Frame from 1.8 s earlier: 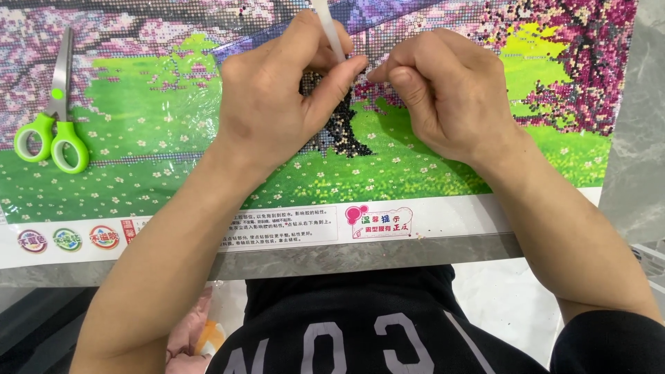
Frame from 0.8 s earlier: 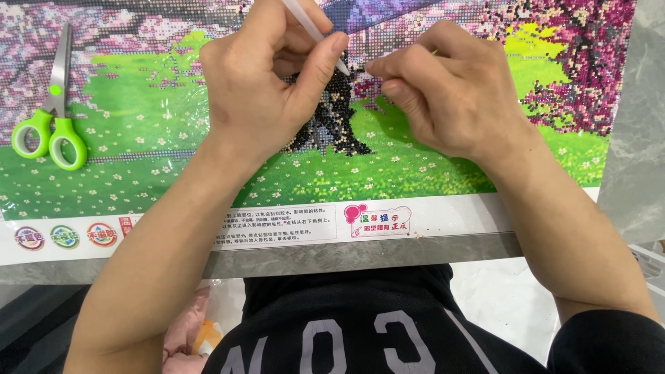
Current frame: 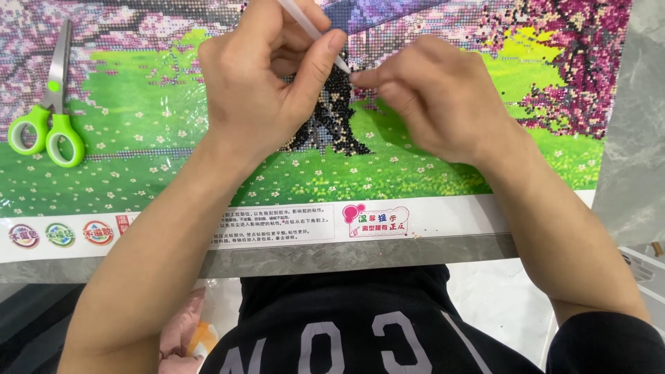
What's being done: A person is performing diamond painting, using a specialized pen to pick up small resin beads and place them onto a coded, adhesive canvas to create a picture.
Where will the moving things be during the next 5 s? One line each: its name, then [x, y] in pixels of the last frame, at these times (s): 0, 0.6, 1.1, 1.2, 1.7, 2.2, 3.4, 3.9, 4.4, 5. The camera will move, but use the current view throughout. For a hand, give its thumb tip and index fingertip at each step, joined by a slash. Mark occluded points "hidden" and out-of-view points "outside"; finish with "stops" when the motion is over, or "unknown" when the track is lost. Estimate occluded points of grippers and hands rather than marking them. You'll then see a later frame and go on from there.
translucent white diamond painting pen: [309, 26] [259, 29] [293, 83] [293, 83] [297, 88] [294, 85] [297, 97] [296, 99] [298, 93] [425, 216]
small dark lump of wax: hidden hidden [419, 125] [419, 125] [419, 135] [418, 134] [419, 136] [419, 137] [442, 109] hidden
left hand: [339, 31]/[320, 29] [319, 47]/[309, 38] [343, 102]/[338, 86] [341, 104]/[336, 87] [346, 111]/[340, 95] [343, 106]/[334, 89] [346, 121]/[340, 104] [345, 119]/[342, 103] [351, 113]/[346, 100] [431, 237]/[415, 222]
right hand: [382, 83]/[362, 80] [414, 109]/[420, 80] [418, 154]/[431, 119] [412, 158]/[419, 113] [412, 168]/[418, 128] [413, 166]/[417, 127] [418, 166]/[420, 125] [418, 165]/[419, 127] [434, 141]/[446, 101] [441, 95]/[446, 77]

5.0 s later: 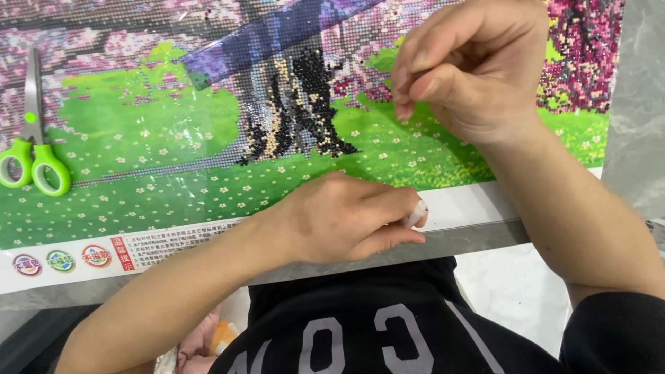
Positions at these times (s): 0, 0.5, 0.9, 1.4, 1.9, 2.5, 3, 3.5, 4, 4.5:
translucent white diamond painting pen: [414, 216] [426, 221] [428, 221] [428, 222] [393, 172] [348, 151] [157, 60] [268, 45] [287, 48] [278, 40]
left hand: [421, 237]/[403, 223] [428, 233]/[411, 216] [430, 234]/[413, 214] [431, 235]/[412, 215] [417, 215]/[408, 192] [374, 179]/[366, 162] [265, 68]/[239, 66] [314, 54]/[302, 50] [327, 58]/[310, 56] [322, 50]/[307, 48]
right hand: [414, 89]/[420, 68] [410, 81]/[412, 61] [403, 81]/[408, 62] [402, 83]/[408, 64] [408, 77]/[411, 57] [425, 64]/[406, 50] [424, 48]/[426, 35] outside outside outside

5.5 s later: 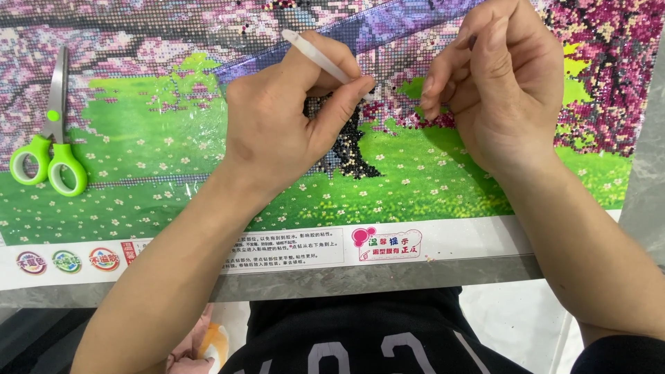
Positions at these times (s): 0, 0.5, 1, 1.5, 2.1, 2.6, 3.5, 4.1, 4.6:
translucent white diamond painting pen: [326, 64] [319, 57] [325, 62] [280, 47] [298, 108] [308, 102] [307, 102] [442, 277] [440, 288]
small dark lump of wax: [472, 42] [472, 43] [469, 43] [446, 100] [420, 163] [421, 167] [425, 159] [443, 106] [434, 106]
left hand: [368, 75]/[351, 74] [362, 71]/[348, 67] [365, 76]/[351, 73] [332, 57]/[321, 52] [363, 136]/[348, 118] [363, 137]/[350, 114] [367, 135]/[355, 117] [433, 293]/[431, 268] [426, 292]/[428, 275]
right hand: [494, 25]/[466, 34] [493, 26]/[464, 38] [491, 26]/[463, 40] [445, 100]/[452, 76] [422, 191]/[420, 157] [422, 190]/[422, 158] [420, 187]/[426, 148] [440, 117]/[431, 105] [433, 115]/[425, 102]

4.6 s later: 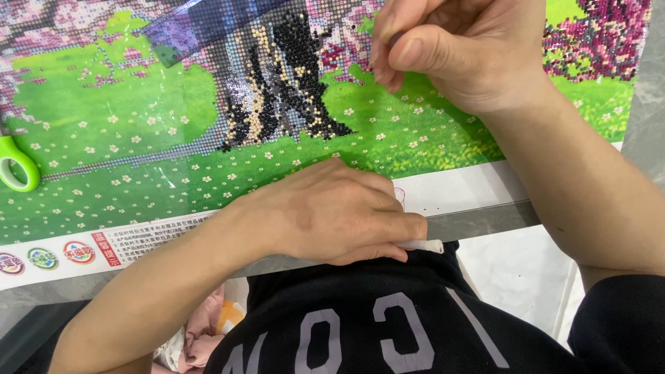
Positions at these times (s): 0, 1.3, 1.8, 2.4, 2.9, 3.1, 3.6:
translucent white diamond painting pen: [423, 245] [367, 157] outside outside stops
small dark lump of wax: [396, 39] [408, 27] hidden hidden hidden hidden hidden
left hand: [408, 251]/[409, 234] [393, 204]/[381, 183] outside [301, 6]/[283, 12] outside/[277, 9] [300, 3]/[282, 9] [299, 4]/[281, 10]
right hand: [394, 50]/[386, 37] [419, 26]/[388, 32] [424, 0]/outside outside outside outside outside

